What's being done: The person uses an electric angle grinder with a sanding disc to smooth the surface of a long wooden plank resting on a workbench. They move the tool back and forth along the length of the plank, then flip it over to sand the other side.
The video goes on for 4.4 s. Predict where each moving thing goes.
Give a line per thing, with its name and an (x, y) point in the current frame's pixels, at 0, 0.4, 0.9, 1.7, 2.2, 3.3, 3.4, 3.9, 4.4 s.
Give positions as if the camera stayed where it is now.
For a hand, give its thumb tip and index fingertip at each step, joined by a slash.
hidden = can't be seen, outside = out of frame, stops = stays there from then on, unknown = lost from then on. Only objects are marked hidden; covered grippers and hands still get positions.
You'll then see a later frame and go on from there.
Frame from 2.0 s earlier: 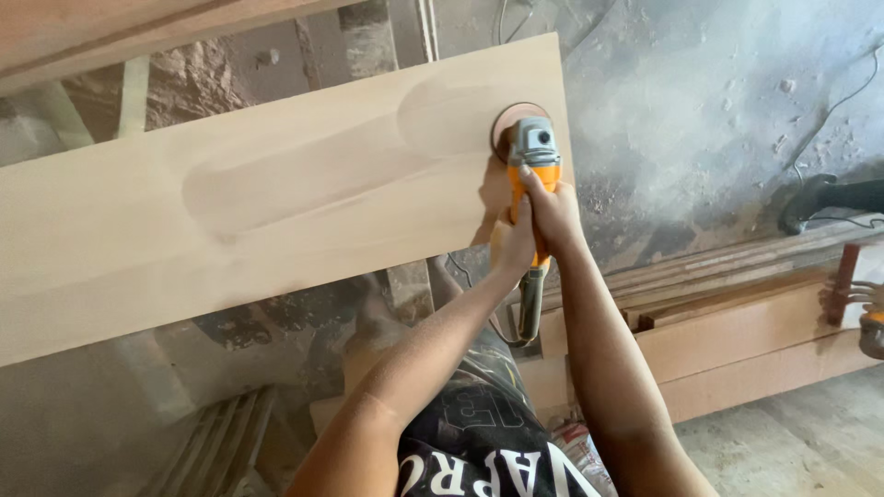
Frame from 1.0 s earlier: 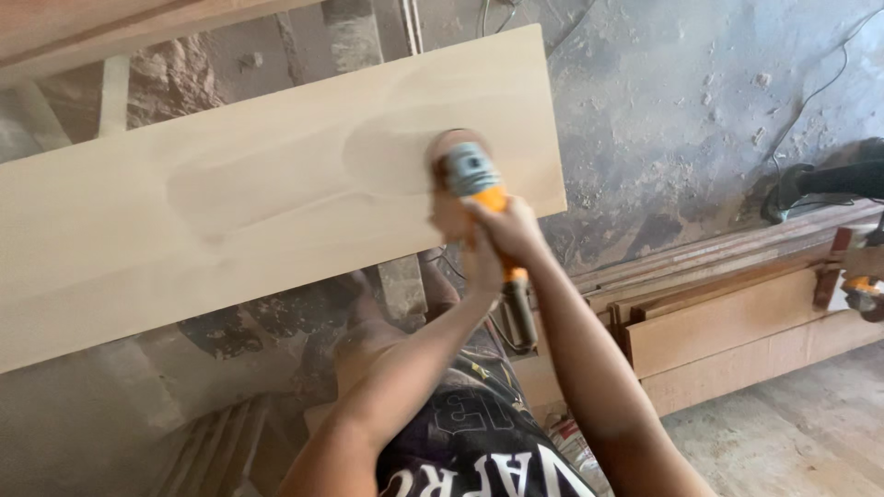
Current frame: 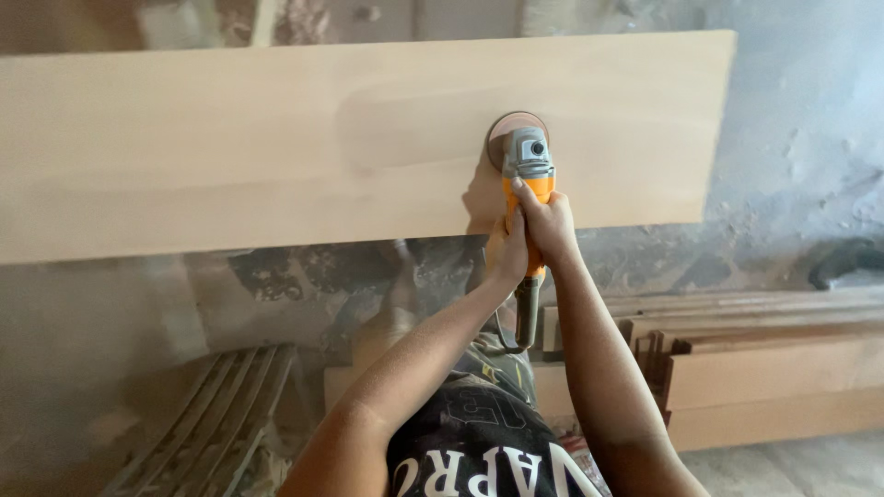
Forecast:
orange angle grinder with sanding disc: (530, 189) (470, 185) (394, 193) (625, 229) (665, 190) (658, 155) (654, 178) (626, 206) (555, 188)
left hand: (518, 208)/(523, 217) (457, 202)/(471, 207) (387, 224)/(411, 217) (612, 239)/(608, 253) (657, 201)/(639, 214) (643, 168)/(638, 182) (643, 189)/(637, 199) (616, 219)/(603, 235) (541, 205)/(544, 209)
right hand: (517, 183)/(516, 201) (448, 177)/(457, 198) (367, 206)/(398, 213) (626, 221)/(613, 235) (668, 178)/(651, 196) (662, 141)/(647, 163) (658, 166)/(642, 186) (626, 195)/(614, 210) (549, 177)/(544, 193)

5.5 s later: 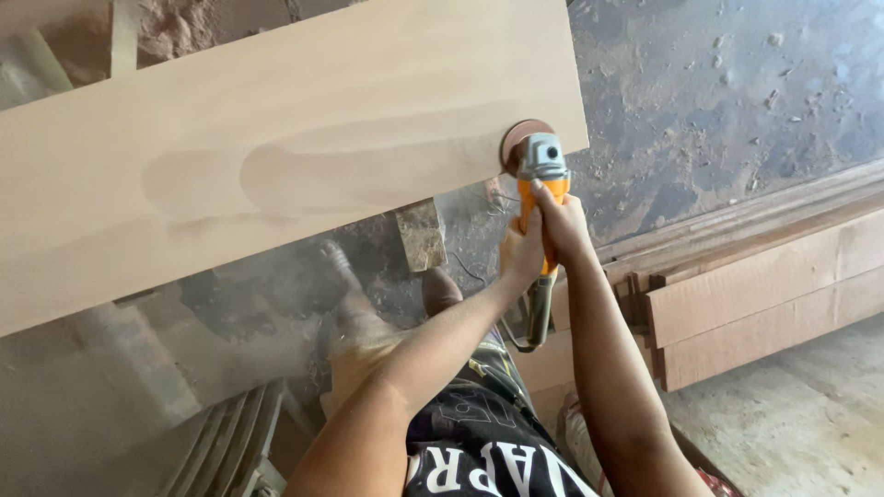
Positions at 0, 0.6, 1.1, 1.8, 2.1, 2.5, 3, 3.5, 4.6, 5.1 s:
orange angle grinder with sanding disc: (544, 192) (432, 190) (316, 189) (365, 176) (332, 168) (271, 191) (409, 182) (328, 198) (308, 241) (401, 205)
left hand: (537, 208)/(534, 226) (426, 208)/(439, 218) (312, 210)/(343, 208) (348, 193)/(380, 193) (323, 189)/(353, 197) (262, 219)/(293, 202) (401, 201)/(419, 208) (326, 217)/(351, 222) (301, 260)/(329, 243) (392, 224)/(407, 239)
right hand: (537, 187)/(531, 200) (413, 184)/(418, 199) (282, 190)/(309, 206) (337, 168)/(353, 187) (302, 165)/(322, 184) (229, 204)/(279, 210) (389, 175)/(399, 190) (294, 199)/(310, 213) (272, 252)/(306, 255) (388, 199)/(392, 212)

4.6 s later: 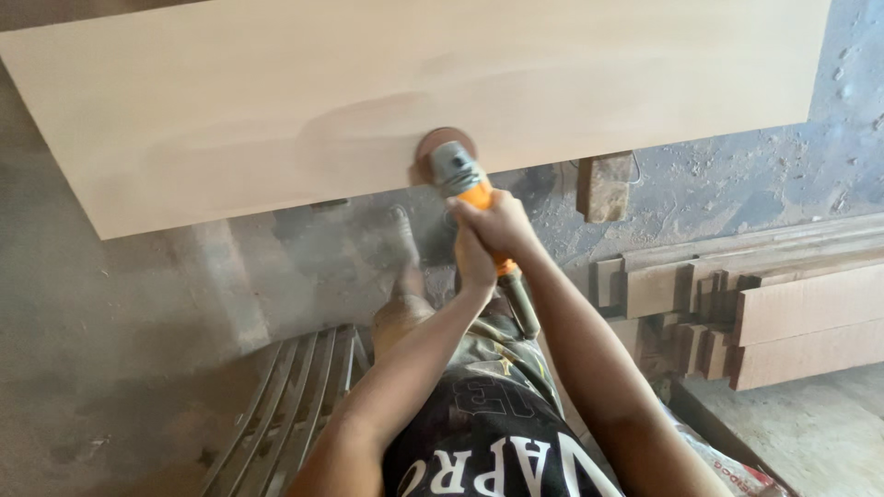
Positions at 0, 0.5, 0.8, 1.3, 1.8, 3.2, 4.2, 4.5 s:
orange angle grinder with sanding disc: (474, 199) (570, 174) (551, 168) (483, 164) (398, 176) (443, 149) (455, 120) (405, 130)
left hand: (461, 218)/(479, 205) (562, 192)/(556, 210) (539, 184)/(534, 203) (471, 183)/(484, 193) (385, 198)/(412, 181) (433, 170)/(452, 162) (439, 146)/(455, 154) (398, 163)/(404, 149)
right hand: (454, 204)/(471, 213) (567, 166)/(557, 180) (545, 157)/(536, 172) (468, 157)/(469, 175) (376, 188)/(404, 200) (423, 154)/(447, 174) (435, 108)/(441, 132) (381, 132)/(414, 145)

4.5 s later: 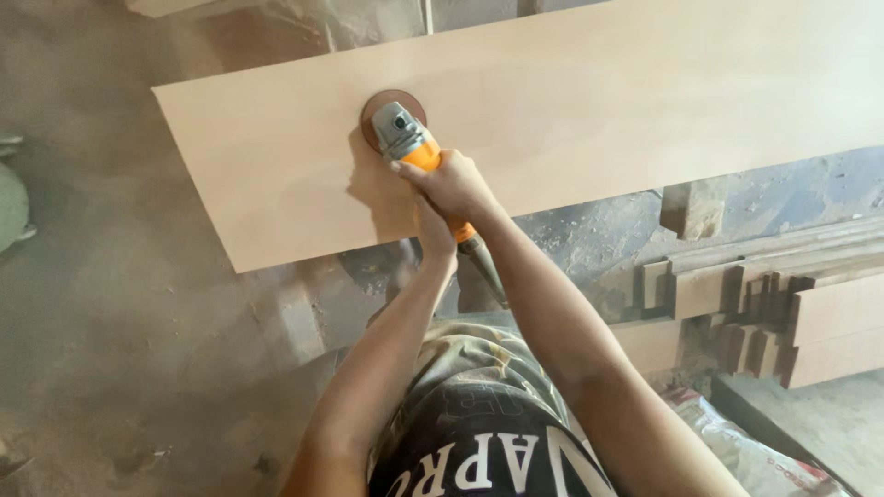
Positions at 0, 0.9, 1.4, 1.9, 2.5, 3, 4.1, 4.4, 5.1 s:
orange angle grinder with sanding disc: (421, 157) (530, 119) (457, 126) (527, 120) (547, 154) (515, 155) (545, 188) (510, 188) (494, 211)
left hand: (417, 188)/(421, 172) (516, 142)/(518, 157) (442, 155)/(450, 146) (511, 147)/(517, 160) (547, 171)/(529, 158) (499, 176)/(501, 189) (534, 207)/(531, 215) (498, 205)/(503, 207) (482, 231)/(485, 217)
right hand: (399, 167)/(432, 173) (521, 108)/(516, 133) (437, 126)/(454, 148) (515, 108)/(511, 131) (539, 144)/(537, 164) (505, 144)/(498, 162) (534, 182)/(530, 197) (496, 182)/(500, 198) (475, 215)/(492, 223)

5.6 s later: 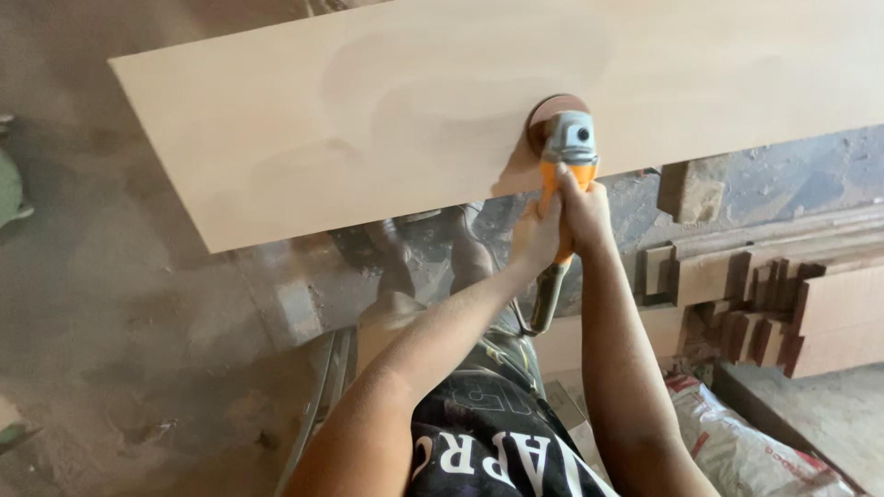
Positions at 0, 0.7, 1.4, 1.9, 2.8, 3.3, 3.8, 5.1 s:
orange angle grinder with sanding disc: (568, 175) (448, 173) (443, 135) (330, 195) (534, 183) (461, 183) (360, 191) (573, 193)
left hand: (556, 192)/(550, 203) (439, 197)/(456, 183) (435, 163)/(443, 151) (334, 228)/(348, 214) (525, 202)/(525, 209) (451, 201)/(463, 211) (350, 214)/(386, 205) (559, 207)/(555, 220)
right hand: (561, 169)/(553, 182) (426, 182)/(456, 194) (413, 136)/(436, 163) (296, 218)/(342, 216) (526, 178)/(523, 191) (445, 177)/(448, 189) (328, 201)/(354, 208) (567, 185)/(558, 198)

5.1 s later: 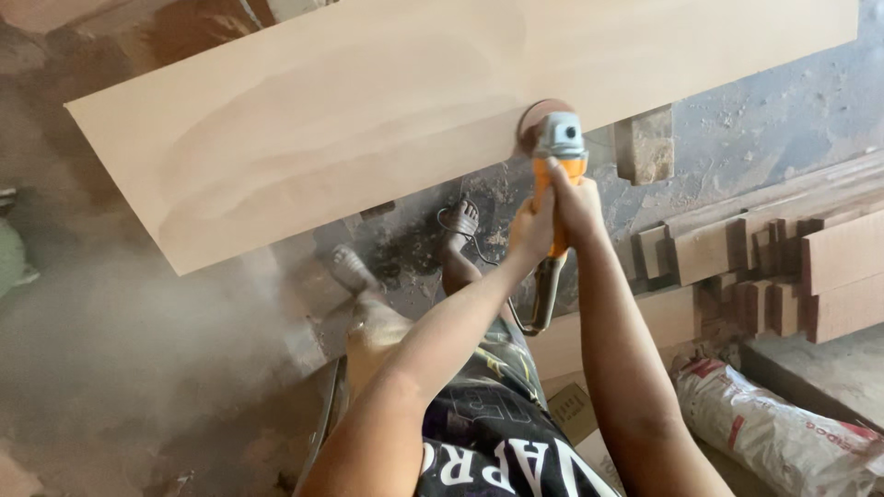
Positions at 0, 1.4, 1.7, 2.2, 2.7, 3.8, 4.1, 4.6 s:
orange angle grinder with sanding disc: (559, 173) (793, 108) (809, 128) (744, 175) (757, 188) outside outside outside
long pale wooden plank: (470, 77) (470, 77) (470, 77) (563, 13) outside (660, 20) (579, 62) (616, 57)
left hand: (547, 187)/(547, 204) (671, 178)/(634, 146) (550, 103)/(515, 73) outside outside (612, 35)/outside (625, 25)/outside (454, 116)/(427, 21)
right hand: (551, 164)/(545, 181) (755, 115)/(767, 106) (774, 129)/(789, 121) (712, 172)/(723, 169) (723, 185)/(734, 180) (847, 164)/(869, 142) (855, 170)/(864, 149) (846, 165)/(866, 131)

